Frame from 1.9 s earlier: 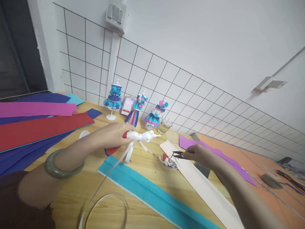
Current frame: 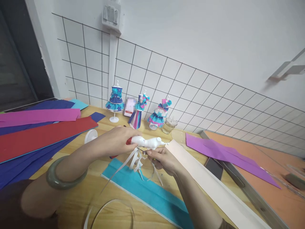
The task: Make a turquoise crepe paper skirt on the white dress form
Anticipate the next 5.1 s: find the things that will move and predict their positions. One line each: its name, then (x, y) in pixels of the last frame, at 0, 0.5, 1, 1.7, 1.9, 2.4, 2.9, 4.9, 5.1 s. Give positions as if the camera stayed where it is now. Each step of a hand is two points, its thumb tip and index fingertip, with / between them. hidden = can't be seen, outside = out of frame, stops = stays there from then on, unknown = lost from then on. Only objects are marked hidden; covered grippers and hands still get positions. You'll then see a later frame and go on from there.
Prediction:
white dress form with red skirt: (138, 141) (138, 141) (139, 139) (139, 135) (136, 128) (133, 116) (132, 117) (124, 107) (118, 103)
small thread snips: (147, 152) (146, 152) (148, 151) (148, 148) (155, 143) (169, 128) (159, 134) (154, 138) (154, 138)
long white tape strip: (108, 183) (108, 182) (111, 182) (111, 181) (112, 186) (140, 179) (140, 176) (134, 183) (134, 183)
left hand: (138, 144)/(141, 143) (138, 145)/(141, 145) (139, 142)/(144, 141) (140, 138)/(144, 136) (137, 130)/(141, 127) (135, 118)/(134, 110) (135, 118)/(135, 110) (126, 109)/(125, 102) (120, 105)/(121, 98)
right hand: (148, 151)/(151, 160) (148, 151)/(152, 161) (149, 150)/(154, 159) (150, 148)/(147, 153) (159, 143)/(159, 150) (170, 130)/(169, 133) (158, 136)/(159, 134) unknown

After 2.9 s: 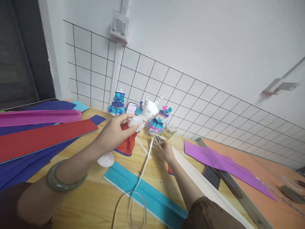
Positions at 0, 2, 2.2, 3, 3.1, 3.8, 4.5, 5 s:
white dress form with red skirt: (136, 123) (129, 114) (124, 110) (131, 119) (131, 120) (111, 128) (141, 131) (138, 131)
long white tape strip: (138, 183) (136, 191) (136, 191) (176, 174) (183, 170) stops
turquoise crepe paper strip: (149, 197) (149, 197) (149, 197) (149, 197) (149, 197) (144, 212) (182, 205) (179, 182)
left hand: (139, 125)/(139, 117) (131, 116)/(130, 109) (127, 112)/(127, 106) (133, 122)/(133, 116) (134, 123)/(133, 118) (114, 131)/(113, 122) (142, 134)/(142, 131) (139, 127)/(140, 126)

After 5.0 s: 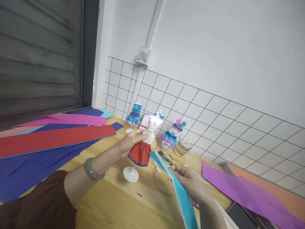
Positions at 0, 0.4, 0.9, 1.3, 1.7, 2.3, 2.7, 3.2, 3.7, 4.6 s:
white dress form with red skirt: (148, 138) (137, 126) (160, 182) (166, 192) (168, 194) (166, 188) (167, 184) (168, 176) (169, 176) (164, 180)
turquoise crepe paper strip: (182, 196) (156, 201) (182, 227) stops
left hand: (149, 135)/(151, 134) (138, 119)/(143, 123) (165, 162)/(169, 190) (169, 170)/(174, 200) (170, 166)/(170, 171) (168, 178)/(165, 182) (168, 168)/(164, 175) (167, 165)/(165, 171) (170, 180)/(169, 175) (167, 190)/(168, 157)
right hand: (169, 170)/(170, 177) (154, 176)/(153, 174) (197, 158)/(186, 149) (191, 156)/(184, 160) (190, 157)/(182, 164) (186, 156)/(180, 163) (190, 156)/(183, 163) (192, 155)/(185, 159) (195, 155)/(189, 158) (188, 156)/(181, 161)

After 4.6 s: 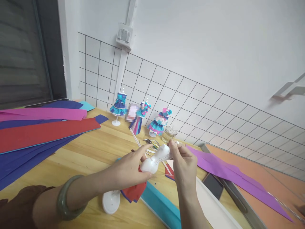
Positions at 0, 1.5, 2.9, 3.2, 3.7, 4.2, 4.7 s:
white dress form with red skirt: (149, 167) (130, 131) (138, 143) (138, 144) (139, 144) (139, 147) (139, 147)
turquoise crepe paper strip: (163, 206) (142, 193) (144, 188) (142, 187) (142, 188) (145, 188) (148, 188)
left hand: (152, 175)/(153, 145) (133, 137)/(135, 124) (139, 149)/(146, 132) (141, 150)/(146, 133) (142, 149)/(146, 131) (142, 153)/(147, 134) (142, 154)/(148, 135)
right hand: (171, 141)/(166, 147) (133, 171)/(138, 172) (139, 159)/(141, 154) (141, 158)/(142, 149) (137, 160)/(138, 161) (141, 156)/(140, 159) (145, 154)/(144, 159)

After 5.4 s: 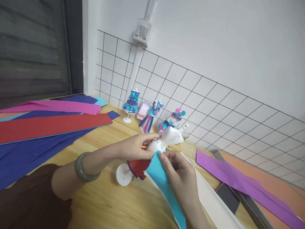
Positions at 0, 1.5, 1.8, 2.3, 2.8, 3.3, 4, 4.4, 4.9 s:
left hand: (158, 156)/(165, 136) (153, 155)/(167, 139) (160, 155)/(167, 140) (152, 152)/(161, 147) (151, 148)/(157, 147) (152, 153)/(159, 147) (152, 154)/(162, 143) (153, 155)/(163, 141) (157, 155)/(164, 147)
right hand: (161, 155)/(161, 160) (161, 156)/(160, 162) (160, 156)/(160, 162) (155, 159)/(157, 157) (155, 159)/(158, 157) (157, 157)/(154, 161) (157, 157)/(154, 156) (160, 155)/(160, 156) (161, 154)/(161, 156)

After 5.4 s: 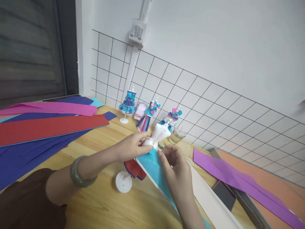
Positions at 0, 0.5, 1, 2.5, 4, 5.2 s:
white dress form with red skirt: (150, 144) (145, 143) (145, 138) (149, 145) (149, 147) (145, 141)
turquoise crepe paper strip: (161, 181) (149, 155) (146, 153) (152, 174) (154, 175) (148, 154)
left hand: (154, 148)/(158, 140) (150, 144)/(151, 137) (149, 139)/(150, 137) (151, 149)/(152, 152) (150, 155)/(152, 154) (154, 143)/(151, 141)
right hand: (160, 153)/(163, 149) (147, 166)/(140, 161) (139, 172)/(134, 164) (152, 155)/(153, 164) (154, 155)/(155, 157) (147, 168)/(141, 163)

